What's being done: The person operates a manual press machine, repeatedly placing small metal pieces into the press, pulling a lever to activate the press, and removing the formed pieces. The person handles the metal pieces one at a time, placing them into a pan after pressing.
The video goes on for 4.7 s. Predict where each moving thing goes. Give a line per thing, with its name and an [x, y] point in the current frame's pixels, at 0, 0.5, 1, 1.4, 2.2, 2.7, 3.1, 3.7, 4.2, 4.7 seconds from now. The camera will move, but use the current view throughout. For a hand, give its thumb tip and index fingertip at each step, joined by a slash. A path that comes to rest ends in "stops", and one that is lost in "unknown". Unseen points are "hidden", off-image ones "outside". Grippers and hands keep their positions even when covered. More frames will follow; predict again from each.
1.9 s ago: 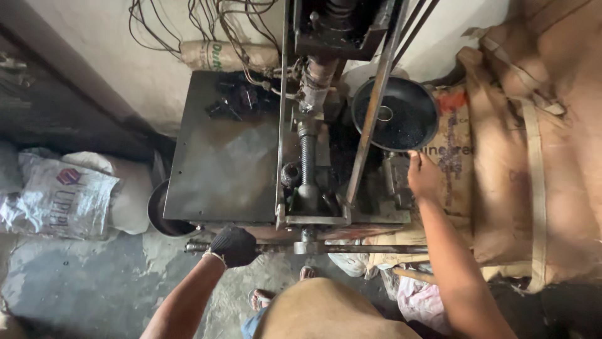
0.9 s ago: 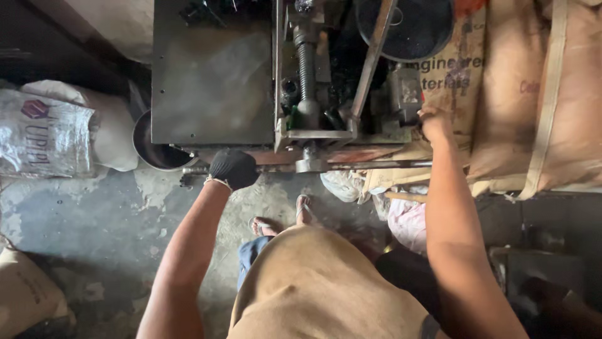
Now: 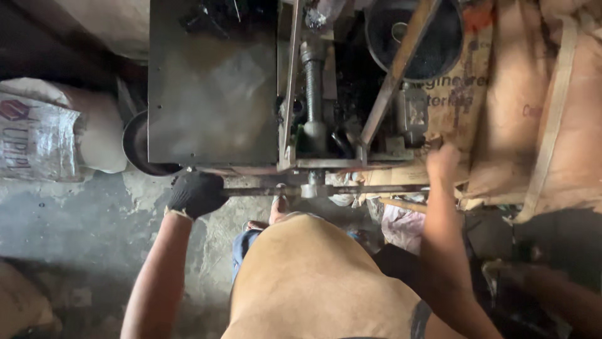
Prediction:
long steel screw handle bar: [314, 190] [315, 202] [319, 193] [322, 191] [301, 182] [331, 208] [357, 194] [331, 177] stops
metal mold half with guide pins: [310, 37] [310, 37] [310, 37] [310, 37] [310, 37] [310, 37] [310, 37] [310, 37] [296, 39] [222, 85]
metal mold half with round cavities: hidden hidden hidden hidden hidden hidden hidden hidden [300, 59] [238, 113]
left hand: [225, 193]/[218, 190] [223, 196]/[216, 193] [225, 196]/[217, 192] [228, 195]/[218, 193] [250, 183]/[254, 177] [203, 160]/[207, 154] [206, 166]/[211, 158] [277, 83]/[275, 76] [289, 38]/[281, 24] [221, 109]/[203, 79]
right hand: [438, 132]/[441, 131] [336, 32]/[339, 26] [478, 25]/[477, 18] [457, 160]/[453, 164] [341, 214]/[345, 201] [296, 184]/[300, 183] [442, 174]/[435, 170] [362, 30]/[361, 28] [330, 51]/[328, 53] [323, 132]/[324, 125]

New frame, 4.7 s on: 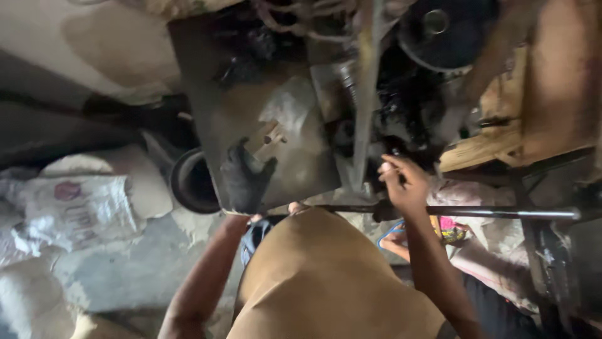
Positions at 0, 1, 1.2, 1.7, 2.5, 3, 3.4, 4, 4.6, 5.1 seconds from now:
metal mold half with guide pins: [267, 139] [288, 160] [292, 157] [271, 165] [243, 180] [247, 180] [244, 184] [251, 173] [298, 90] [321, 51]
metal mold half with round cavities: [275, 146] [303, 162] [303, 160] [289, 152] [289, 152] [289, 152] [283, 160] [266, 170] [310, 95] [327, 62]
left hand: [273, 163]/[247, 140] [305, 177]/[291, 126] [300, 175]/[297, 129] [284, 185]/[263, 141] [259, 206]/[213, 165] [260, 208]/[220, 168] [257, 206]/[221, 169] [258, 197]/[243, 155] [311, 106]/[287, 92] [319, 69]/[303, 45]
right hand: [388, 163]/[386, 153] [389, 151]/[391, 149] [390, 149]/[392, 147] [384, 172]/[383, 163] [291, 140]/[295, 139] [288, 146]/[286, 128] [304, 174]/[273, 148] [266, 190]/[265, 153] [391, 147]/[398, 138] [386, 145]/[390, 142]

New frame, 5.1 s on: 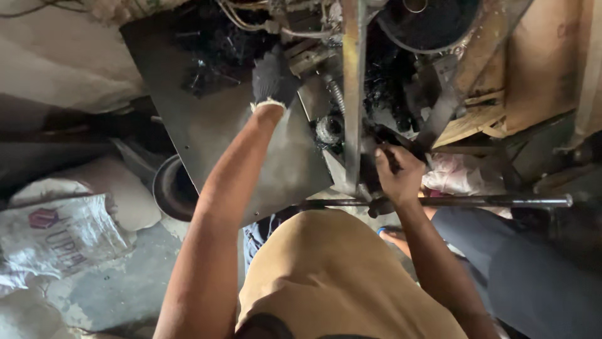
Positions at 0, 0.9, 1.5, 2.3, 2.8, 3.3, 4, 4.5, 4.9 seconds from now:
long steel screw handle bar: [428, 202] [428, 202] [418, 197] [410, 193] [404, 195] [376, 194] [366, 192] [356, 191] [358, 189]
metal mold half with guide pins: [301, 55] [307, 60] [320, 48] stops
metal mold half with round cavities: [309, 63] [315, 67] [322, 56] stops
left hand: [301, 74]/[282, 49] [303, 74]/[294, 71] [249, 191]/[246, 176] [264, 217]/[262, 202] [324, 224]/[321, 208] [287, 230]/[277, 230] [334, 232]/[321, 228] [326, 220]/[324, 218] [329, 221]/[327, 218]
right hand: [378, 150]/[382, 146] [369, 156]/[372, 156] [439, 215]/[457, 207] [477, 203]/[482, 185] [529, 157]/[545, 148] [488, 146]/[484, 145] [473, 132]/[463, 129] [502, 102]/[508, 86] [454, 85]/[454, 73]

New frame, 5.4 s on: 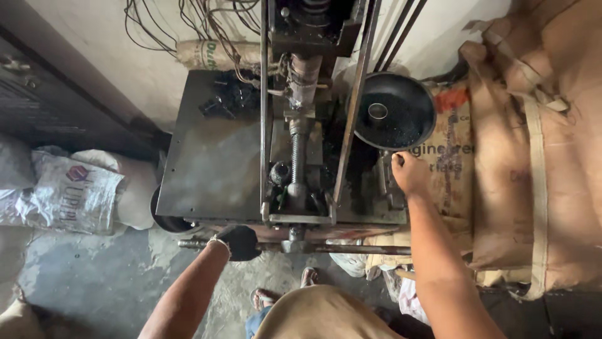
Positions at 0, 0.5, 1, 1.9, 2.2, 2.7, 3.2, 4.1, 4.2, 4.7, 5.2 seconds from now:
long steel screw handle bar: [295, 247] [297, 249] [298, 248] [300, 249] [300, 250] [302, 249] [305, 249] [303, 234] [305, 234] [308, 237] [311, 249]
left hand: [258, 254]/[247, 250] [261, 252]/[250, 250] [259, 251]/[249, 249] [261, 249]/[250, 249] [261, 250]/[249, 249] [263, 253]/[251, 250] [262, 249]/[252, 248] [261, 241]/[254, 238] [261, 241]/[254, 238] [231, 241]/[225, 233] [219, 240]/[214, 240]
right hand: [393, 157]/[396, 157] [394, 157]/[396, 155] [393, 156]/[396, 154] [396, 155]/[399, 150] [396, 155]/[399, 150] [399, 157]/[400, 152] [409, 150]/[406, 146] [413, 183]/[415, 182] [415, 185]/[417, 183] [420, 195]/[424, 195] [387, 143]/[387, 141]

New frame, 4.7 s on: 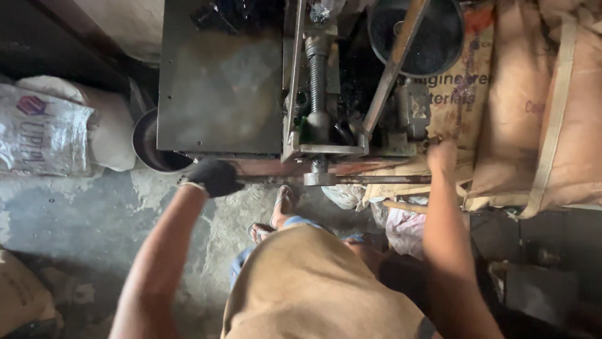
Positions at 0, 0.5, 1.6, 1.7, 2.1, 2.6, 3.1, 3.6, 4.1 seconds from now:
long steel screw handle bar: [318, 179] [321, 189] [321, 178] [321, 175] [335, 178] [299, 182] [318, 183] [336, 162] [336, 162]
metal mold half with guide pins: [320, 29] [320, 29] [320, 29] [320, 29] [320, 29] [320, 29] [320, 29] [320, 29] [299, 29]
metal mold half with round cavities: [320, 35] [320, 35] hidden hidden hidden hidden hidden hidden [297, 29]
left hand: [244, 186]/[235, 178] [230, 186]/[223, 186] [233, 181]/[224, 178] [233, 183]/[224, 180] [251, 187]/[247, 189] [218, 143]/[224, 138] [209, 144]/[215, 140] [221, 135]/[229, 133] [300, 21]/[279, 1]
right hand: [435, 135]/[438, 134] [416, 76]/[414, 74] [480, 131]/[498, 132] [466, 154]/[454, 159] [530, 171]/[501, 172] [242, 175]/[248, 168] [411, 167]/[402, 168] [498, 165]/[478, 166] [341, 29]/[346, 40]

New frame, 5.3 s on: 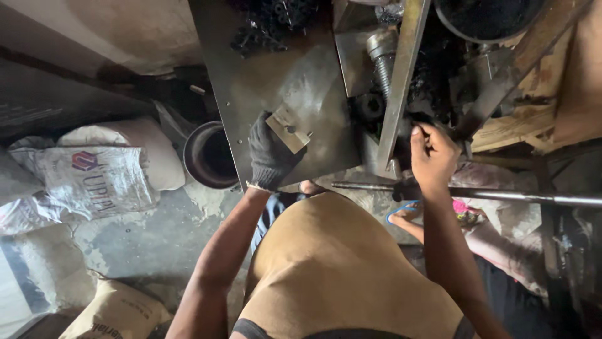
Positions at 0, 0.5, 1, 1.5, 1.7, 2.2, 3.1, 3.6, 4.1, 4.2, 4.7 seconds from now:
metal mold half with guide pins: [285, 131] [318, 133] [317, 133] [266, 161] [261, 156] [261, 155] [266, 162] [276, 151] [283, 142] [288, 141] [309, 97]
metal mold half with round cavities: [293, 124] [324, 142] [324, 138] [300, 132] [300, 132] [300, 132] [298, 144] [295, 147] [300, 148] [298, 147] [318, 104]
black molded plastic ring cluster: hidden hidden hidden [301, 133] [300, 130] [298, 93] [293, 19] stops
left hand: [305, 144]/[268, 111] [326, 148]/[313, 97] [322, 151]/[325, 101] [281, 174]/[253, 131] [276, 181]/[236, 135] [276, 179]/[236, 137] [278, 186]/[244, 148] [281, 180]/[267, 132] [307, 169]/[279, 133] [305, 169]/[286, 134] [318, 113]/[298, 93]
right hand: [416, 128]/[419, 124] [418, 126]/[421, 123] [420, 123]/[422, 120] [329, 142]/[331, 137] [312, 127]/[320, 123] [319, 66]/[326, 73] [324, 162]/[295, 130] [297, 167]/[298, 128] [334, 153]/[323, 129] [324, 156]/[315, 130] [416, 143]/[422, 125]

